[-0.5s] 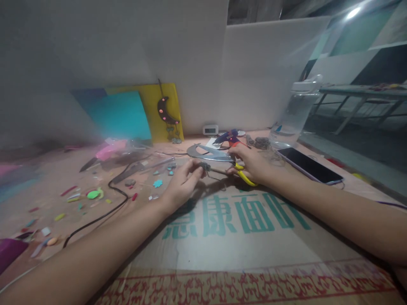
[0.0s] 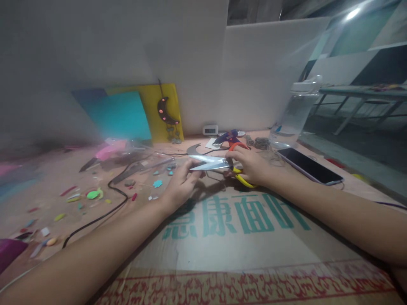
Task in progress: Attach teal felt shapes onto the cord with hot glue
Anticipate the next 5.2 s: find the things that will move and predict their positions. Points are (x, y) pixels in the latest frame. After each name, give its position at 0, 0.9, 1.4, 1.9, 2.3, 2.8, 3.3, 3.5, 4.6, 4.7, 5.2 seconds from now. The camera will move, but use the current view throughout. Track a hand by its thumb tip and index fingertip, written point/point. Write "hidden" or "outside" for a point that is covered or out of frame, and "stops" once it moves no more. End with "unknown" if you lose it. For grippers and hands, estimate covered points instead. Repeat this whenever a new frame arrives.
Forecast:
scissors with yellow and orange handles: (226, 164) (226, 165) (226, 164) (226, 164) (228, 159) (226, 164) (226, 163) (226, 164) (233, 150) (232, 146) (231, 154)
right hand: (226, 173)/(224, 159) (225, 173)/(222, 159) (225, 173)/(223, 159) (226, 173)/(224, 160) (225, 171)/(226, 157) (225, 173)/(221, 158) (225, 174)/(223, 159) (225, 173)/(222, 158) (228, 158)/(230, 146) (229, 156)/(232, 145) (234, 154)/(231, 151)

